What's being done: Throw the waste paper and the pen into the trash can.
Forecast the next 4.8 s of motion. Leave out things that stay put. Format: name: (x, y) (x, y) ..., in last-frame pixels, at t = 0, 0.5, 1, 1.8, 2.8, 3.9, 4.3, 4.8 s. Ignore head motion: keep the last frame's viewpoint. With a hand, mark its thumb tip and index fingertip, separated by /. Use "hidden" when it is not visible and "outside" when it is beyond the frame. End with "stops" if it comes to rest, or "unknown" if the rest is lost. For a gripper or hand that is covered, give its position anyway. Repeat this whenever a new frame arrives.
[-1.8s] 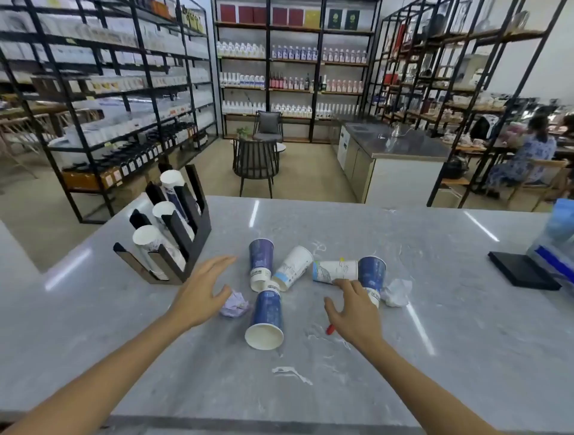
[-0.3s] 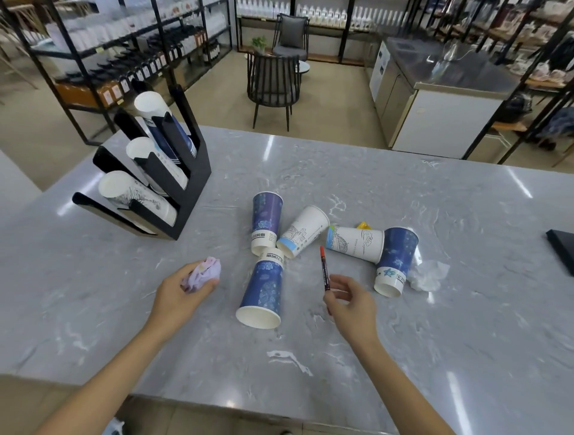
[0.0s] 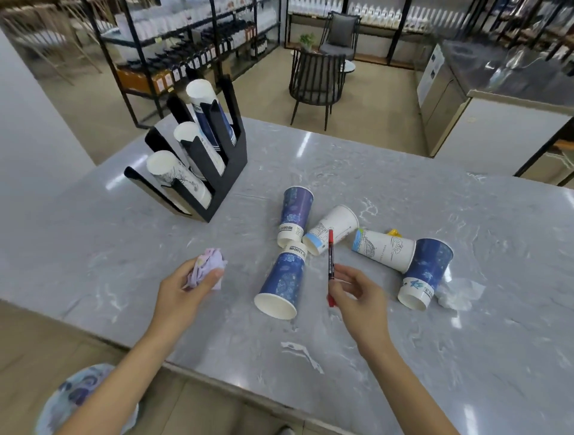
crumpled lilac paper: (207, 268) (111, 325) outside outside (77, 420) outside hidden hidden
red and black pen: (331, 267) (210, 279) (32, 350) (9, 419) (97, 408) hidden hidden hidden
left hand: (218, 272)/(216, 260) (112, 327)/(117, 311) outside outside (73, 432)/(74, 432) outside outside outside
right hand: (335, 287)/(332, 269) (218, 297)/(208, 283) (36, 372)/(17, 358) outside (96, 410)/(96, 406) (12, 431)/(15, 411) outside outside

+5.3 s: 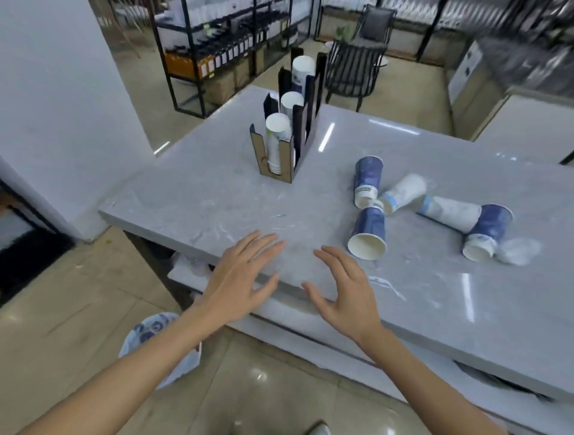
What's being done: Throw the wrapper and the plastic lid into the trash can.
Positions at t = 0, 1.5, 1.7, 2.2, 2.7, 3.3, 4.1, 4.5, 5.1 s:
yellow wrapper: hidden (462, 205) (460, 210) (457, 205) (470, 188) (460, 218) (331, 286) (228, 310) (116, 375)
translucent plastic lid: (518, 251) (518, 251) (513, 251) (526, 260) (562, 251) (541, 272) (413, 297) (300, 304) (163, 334)
left hand: (277, 273)/(281, 242) (462, 205)/(466, 197) (460, 212)/(465, 205) (456, 208)/(461, 200) (473, 190)/(475, 180) (467, 225)/(475, 207) (345, 295)/(339, 274) (229, 319)/(224, 296) (99, 387)/(96, 368)
right hand: (306, 282)/(316, 253) (503, 250)/(521, 237) (497, 253)/(514, 241) (512, 253)/(518, 251) (544, 240)/(557, 235) (520, 261)/(524, 258) (393, 295)/(395, 287) (281, 307)/(285, 299) (149, 340)/(149, 335)

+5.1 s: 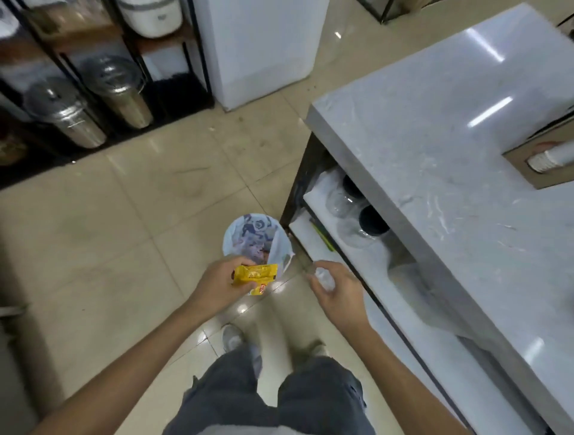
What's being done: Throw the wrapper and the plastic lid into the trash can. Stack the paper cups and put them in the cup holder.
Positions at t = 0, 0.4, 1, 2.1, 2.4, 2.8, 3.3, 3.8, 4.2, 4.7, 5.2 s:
yellow wrapper: (256, 276) (242, 270) (248, 259) (247, 243) stops
translucent plastic lid: (325, 279) (278, 256) (259, 247) (257, 253) (257, 253) hidden hidden hidden hidden hidden hidden
left hand: (254, 288)/(255, 269) (237, 273)/(237, 260) (244, 259)/(242, 252) (242, 249)/(243, 234) (244, 250)/(246, 231) (256, 268)/(265, 244) (308, 259)/(327, 234) (476, 280)/(501, 254) outside outside outside
right hand: (310, 277)/(311, 271) (267, 257)/(271, 249) (255, 249)/(254, 242) (260, 242)/(261, 229) (267, 240)/(272, 224) (294, 254)/(306, 235) (391, 298)/(417, 281) (561, 354)/outside outside outside outside

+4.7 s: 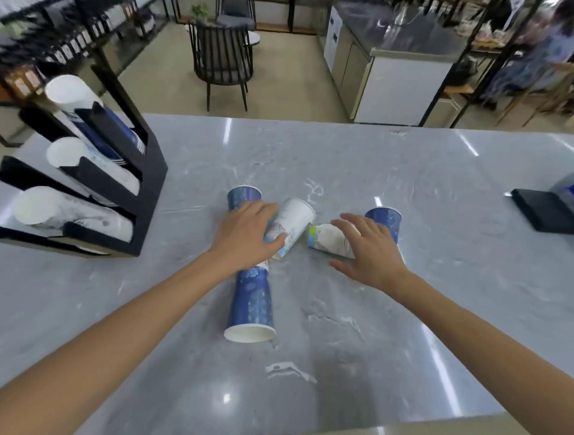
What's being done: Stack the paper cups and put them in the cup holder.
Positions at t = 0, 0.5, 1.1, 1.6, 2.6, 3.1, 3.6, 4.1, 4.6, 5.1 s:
white paper cup with blue band: (291, 225) (293, 222) (297, 188) (280, 216) (229, 241) (150, 272) (87, 326) (76, 333) (89, 327) (89, 327)
white paper cup with green and blue band: (332, 239) (330, 239) (348, 214) (316, 218) (258, 239) (164, 257) (84, 309) (72, 314) (64, 318) (64, 318)
left hand: (281, 238)/(273, 209) (300, 233)/(284, 210) (290, 208)/(296, 170) (263, 234)/(289, 195) (225, 258)/(238, 210) (155, 299)/(144, 243) (100, 350)/(70, 299) (92, 357)/(63, 309) (58, 312)/(37, 244) (209, 237)/(201, 206)
right hand: (330, 265)/(335, 224) (335, 250)/(334, 222) (362, 233)/(353, 199) (323, 239)/(316, 193) (258, 261)/(245, 219) (173, 288)/(141, 273) (91, 338)/(49, 340) (76, 347)/(32, 344) (131, 323)/(93, 296) (287, 281)/(249, 260)

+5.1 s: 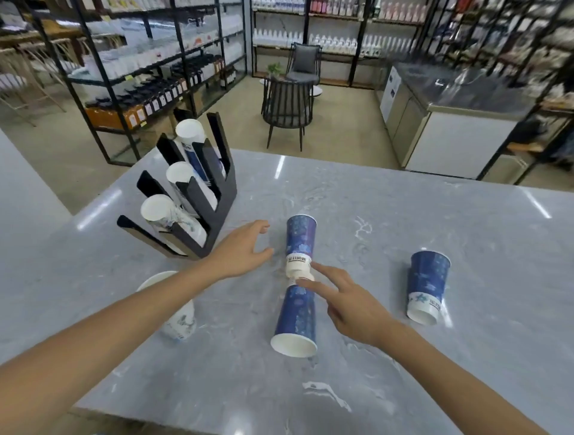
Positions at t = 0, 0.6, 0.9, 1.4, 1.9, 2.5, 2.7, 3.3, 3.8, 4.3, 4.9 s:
blue-purple paper cup: (300, 245) (303, 242) (302, 242) (289, 225) (287, 237) (281, 241) (283, 243) (286, 241) (278, 251) (289, 253) (338, 278)
blue paper cup: (296, 318) (297, 318) (296, 318) (349, 279) (349, 256) (349, 249) (342, 247) (318, 243) (307, 256) (320, 260) (366, 282)
left hand: (270, 252)/(266, 226) (313, 250)/(288, 237) (308, 252)/(294, 238) (284, 249)/(285, 213) (273, 258)/(283, 221) (264, 258)/(281, 227) (266, 258)/(286, 229) (272, 259)/(290, 227) (262, 265)/(286, 235) (270, 267)/(296, 238) (318, 292)/(340, 262)
right hand: (333, 303)/(302, 278) (319, 332)/(282, 309) (307, 337)/(284, 306) (331, 293)/(352, 259) (353, 252)/(392, 237) (362, 247)/(374, 245) (353, 245)/(364, 243) (330, 245)/(331, 223) (300, 269)/(310, 232) (325, 272)/(337, 237) (454, 290)/(425, 261)

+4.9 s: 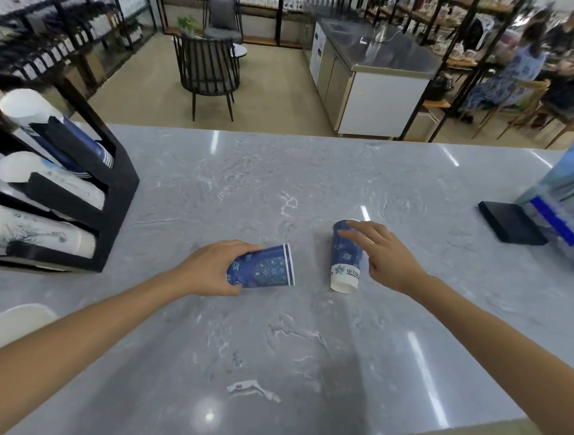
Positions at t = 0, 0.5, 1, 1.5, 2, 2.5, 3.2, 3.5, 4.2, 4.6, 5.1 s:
white paper cup with blue band: (22, 325) (22, 325) (22, 325) (22, 325) (22, 325) (22, 325) (22, 325) (22, 325) (22, 325) (22, 325) (41, 348)
white paper cup with green and blue band: (22, 320) (22, 320) (22, 320) (22, 320) (22, 320) (22, 320) (22, 320) (22, 320) (22, 320) (22, 320) (31, 332)
blue-purple paper cup: (257, 267) (261, 274) (260, 267) (268, 262) (267, 265) (252, 271) (234, 292) (231, 297) (226, 291) stops
blue paper cup: (291, 265) (293, 264) (292, 256) (303, 252) (302, 255) (273, 257) (234, 276) (228, 281) hidden hidden (210, 290)
blue paper cup: (346, 257) (343, 257) (320, 245) (315, 250) (308, 254) (285, 250) (231, 262) (224, 267) (207, 279) stops
left hand: (238, 286)/(260, 248) (249, 296)/(260, 253) (250, 288)/(257, 246) (260, 282)/(267, 240) (258, 286)/(266, 244) (249, 296)/(252, 246) (236, 311)/(214, 266) (232, 314)/(213, 271) (136, 310)/(121, 256) (5, 375)/outside (4, 376)/(10, 310)
right hand: (372, 258)/(345, 233) (364, 261)/(333, 239) (339, 257)/(322, 223) (313, 276)/(297, 227) (309, 279)/(295, 229) (294, 275)/(274, 244) (251, 283)/(222, 282) (244, 289)/(214, 290) (162, 282)/(131, 247) (74, 337)/(52, 279) (60, 392)/(80, 327)

